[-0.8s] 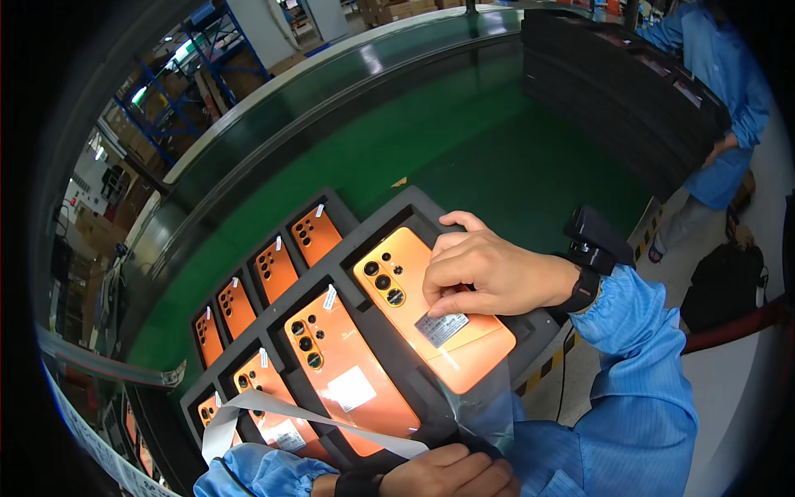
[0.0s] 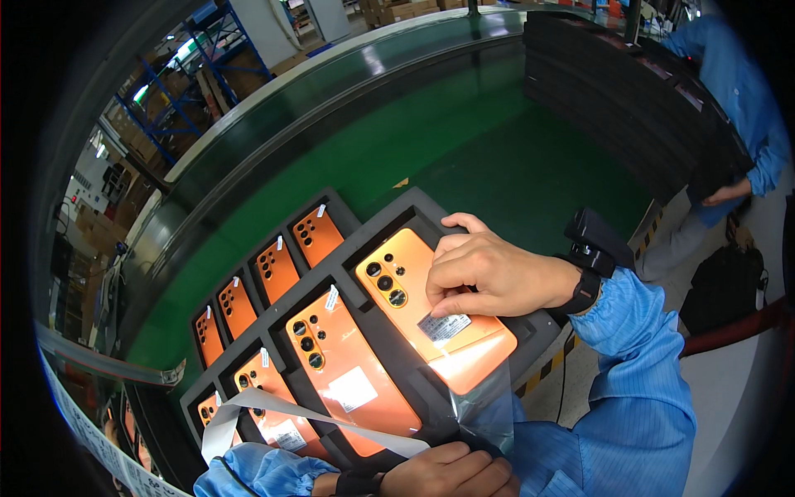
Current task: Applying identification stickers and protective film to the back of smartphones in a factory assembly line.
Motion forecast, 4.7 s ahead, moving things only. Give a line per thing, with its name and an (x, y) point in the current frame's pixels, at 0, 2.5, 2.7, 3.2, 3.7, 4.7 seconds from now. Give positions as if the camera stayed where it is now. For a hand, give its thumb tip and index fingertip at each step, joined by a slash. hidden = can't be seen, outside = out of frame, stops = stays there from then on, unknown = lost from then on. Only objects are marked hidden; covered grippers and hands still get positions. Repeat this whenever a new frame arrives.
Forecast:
stack of black foam trays with orange phones: (366, 360) (369, 337) (366, 336) (331, 391) (565, 300) (587, 141)
long white strip of barcode labels: (292, 410) (134, 385) (134, 326) stops
small barcode sticker: (445, 326) (497, 256) (497, 256) (484, 281) (656, 248) (649, 197)
clear protective film with pull tab: (484, 408) (481, 244) (481, 244) (469, 271) (651, 239) (652, 192)
left hand: (496, 496)/(504, 487) outside/(272, 485) (245, 489)/(229, 484) outside/(275, 472) (413, 466)/(423, 448) (567, 209)/(517, 159)
right hand: (440, 314)/(447, 307) (517, 203)/(502, 195) (518, 223)/(502, 216) (554, 244)/(534, 237) (698, 239)/(682, 221) (668, 242)/(658, 229)

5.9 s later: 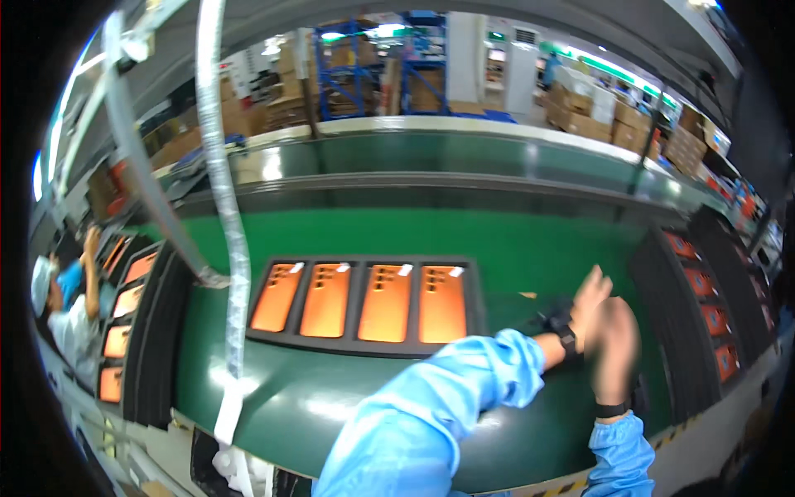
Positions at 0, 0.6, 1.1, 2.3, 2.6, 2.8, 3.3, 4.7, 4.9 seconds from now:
black foam tray with four orange phones: (356, 304) (377, 307) (375, 392) (408, 402) (406, 399) (413, 402) (428, 405) (366, 395) (366, 395)
long white strip of barcode labels: (227, 211) (227, 211) (227, 211) (227, 211) (227, 211) (227, 211) (227, 211) (221, 313) (217, 303)
clear protective film with pull tab: (277, 297) (282, 304) (254, 393) (243, 368) stops
clear protective film with pull tab: (325, 299) (335, 307) (316, 398) (306, 381) stops
clear protective film with pull tab: (386, 302) (400, 311) (399, 392) (414, 371) stops
left hand: (595, 308)/(606, 277) (274, 322)/(266, 316) (257, 416)/(246, 395) (376, 422)/(374, 417) (370, 424)/(369, 419) (368, 430)/(367, 424) outside/(318, 492) (217, 379)/(234, 379) (212, 361)/(238, 364)
right hand: (608, 321)/(614, 301) (501, 329)/(508, 301) (535, 392)/(549, 362) (535, 415)/(550, 389) (532, 413)/(544, 388) (536, 414)/(546, 385) (548, 412)/(553, 379) (242, 399)/(233, 389) (244, 408)/(228, 396)

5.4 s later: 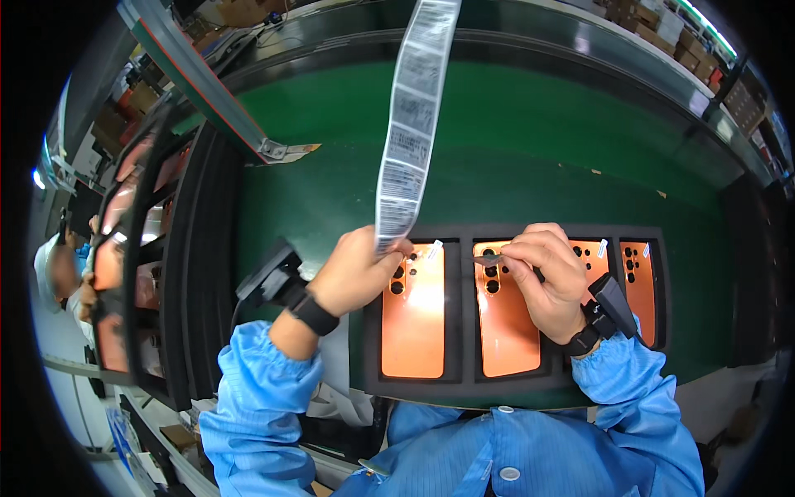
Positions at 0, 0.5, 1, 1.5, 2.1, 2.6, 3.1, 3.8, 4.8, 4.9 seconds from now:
long white strip of barcode labels: (412, 137) (406, 141) (410, 152) (218, 385) (207, 375) (204, 331) (239, 300) (404, 224) (395, 157) (406, 150)
small barcode sticker: (489, 260) (488, 263) (492, 243) (409, 330) (411, 333) (413, 333) (413, 334) hidden hidden hidden
clear protective film with pull tab: (414, 311) (425, 309) (429, 315) (396, 403) (389, 395) (388, 396) (390, 397) hidden hidden hidden
left hand: (398, 254)/(403, 252) (417, 259)/(435, 246) (407, 281)/(424, 269) (372, 459)/(374, 449) (376, 465)/(367, 449) (377, 464)/(368, 448) (377, 464)/(368, 448) (396, 391)/(409, 361) (381, 317)/(420, 313) (388, 315)/(427, 311)
right hand: (506, 262)/(506, 248) (505, 261)/(510, 251) (508, 241)/(509, 235) (413, 319)/(421, 316) (413, 321)/(420, 318) (417, 322)/(421, 317) (414, 323)/(422, 319) (456, 239)/(459, 216) (432, 355)/(411, 339) (435, 356)/(415, 338)

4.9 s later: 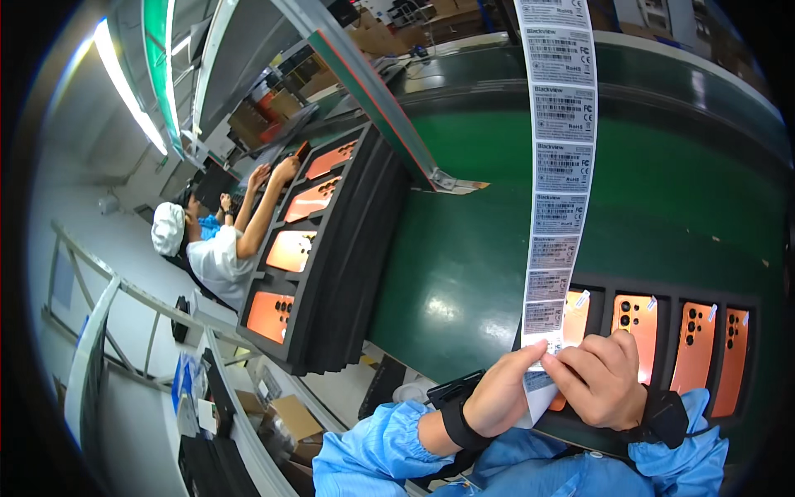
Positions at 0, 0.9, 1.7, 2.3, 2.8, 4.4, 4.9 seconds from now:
long white strip of barcode labels: (562, 199) (690, 142) (570, 121) (431, 164) (574, 184) stops
small barcode sticker: (538, 376) (717, 300) (681, 308) (676, 301) (678, 297) (674, 316) (683, 319)
left hand: (537, 337)/(567, 340) (648, 332)/(637, 330) (568, 323)/(574, 316) (434, 372)/(408, 333) (195, 346)/(177, 331) (395, 337)/(377, 308) (619, 376)/(624, 310)
right hand: (566, 379)/(557, 359) (733, 315)/(734, 303) (691, 307)/(691, 307) (686, 296)/(684, 299) (689, 291)/(687, 295) (686, 313)/(686, 306) (694, 314)/(693, 311)

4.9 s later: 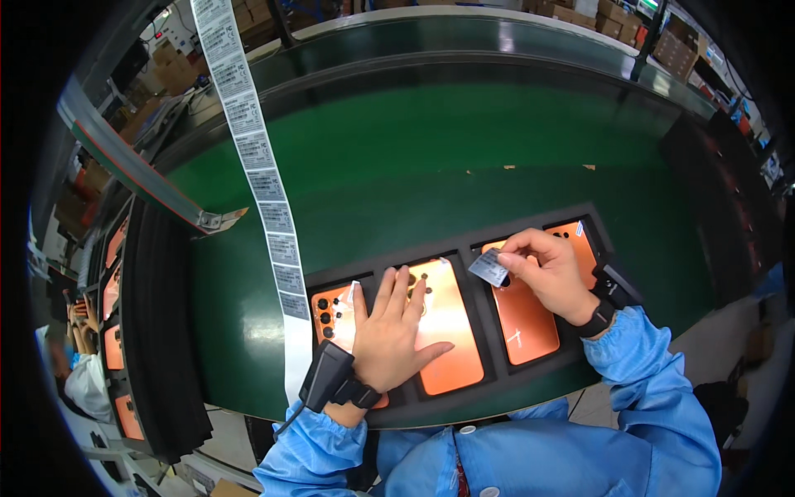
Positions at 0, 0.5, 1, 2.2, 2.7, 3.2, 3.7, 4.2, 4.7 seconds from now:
small barcode sticker: (489, 267) (478, 259) (475, 256) (462, 292) (449, 344) (448, 345) (448, 345) (449, 346) (447, 337)
clear protective film with pull tab: (443, 326) (446, 326) (445, 327) (443, 355) (459, 404) (459, 404) (459, 405) (459, 407) (462, 394)
left hand: (447, 345)/(418, 282) (432, 281)/(433, 256) (431, 276)/(439, 259) (450, 399)/(447, 382) (493, 474)/(493, 458) (491, 473)/(489, 461) (490, 474)/(487, 462) (489, 469)/(488, 455) (497, 468)/(492, 456)
right hand: (501, 258)/(500, 254) (488, 252)/(487, 254) (486, 251)/(485, 253) (469, 281)/(471, 280) (444, 339)/(457, 332) (443, 339)/(456, 333) (442, 338)/(455, 332) (443, 339)/(456, 334) (441, 328)/(437, 290)

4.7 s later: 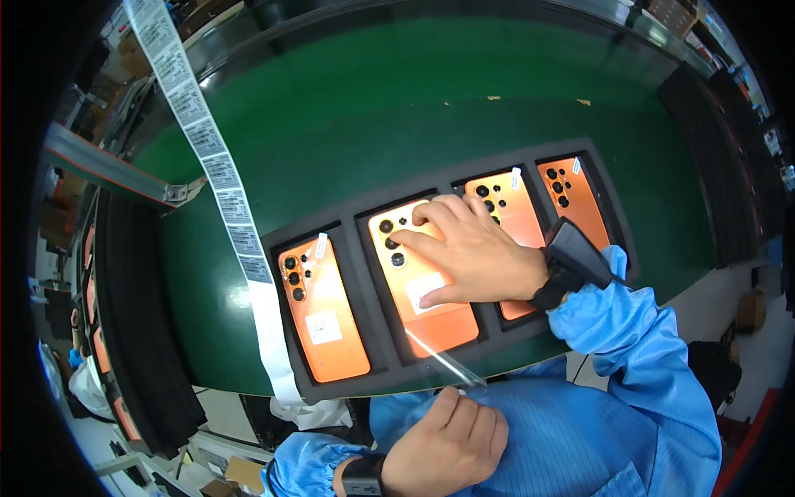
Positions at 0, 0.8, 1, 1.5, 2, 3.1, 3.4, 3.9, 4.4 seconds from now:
long white strip of barcode labels: (230, 199) (243, 173) (252, 187) (228, 241) (235, 234) (198, 188) stops
small barcode sticker: hidden (259, 275) (278, 318) (302, 365) (300, 369) (525, 154) (525, 168) (512, 262) (513, 269)
clear protective film with pull tab: (447, 358) (422, 272) stops
clear protective film with pull tab: (509, 221) (509, 221) (509, 221) (509, 221) (509, 221) (511, 258) (509, 255) (526, 316) (535, 332)
left hand: (489, 445)/(483, 431) (250, 278)/(263, 270) (267, 322)/(289, 311) (281, 342)/(309, 326) (278, 326)/(309, 306) (503, 190)/(501, 175) (499, 184)/(499, 177) (552, 385)/(556, 373) (578, 405)/(582, 395)
right hand: (421, 283)/(413, 239) (342, 285)/(322, 262) (296, 316)/(272, 283) (316, 348)/(303, 341) (318, 353)/(293, 347) (546, 158)/(545, 153) (545, 167)/(541, 160) (517, 253)/(520, 246) (514, 258)/(521, 257)

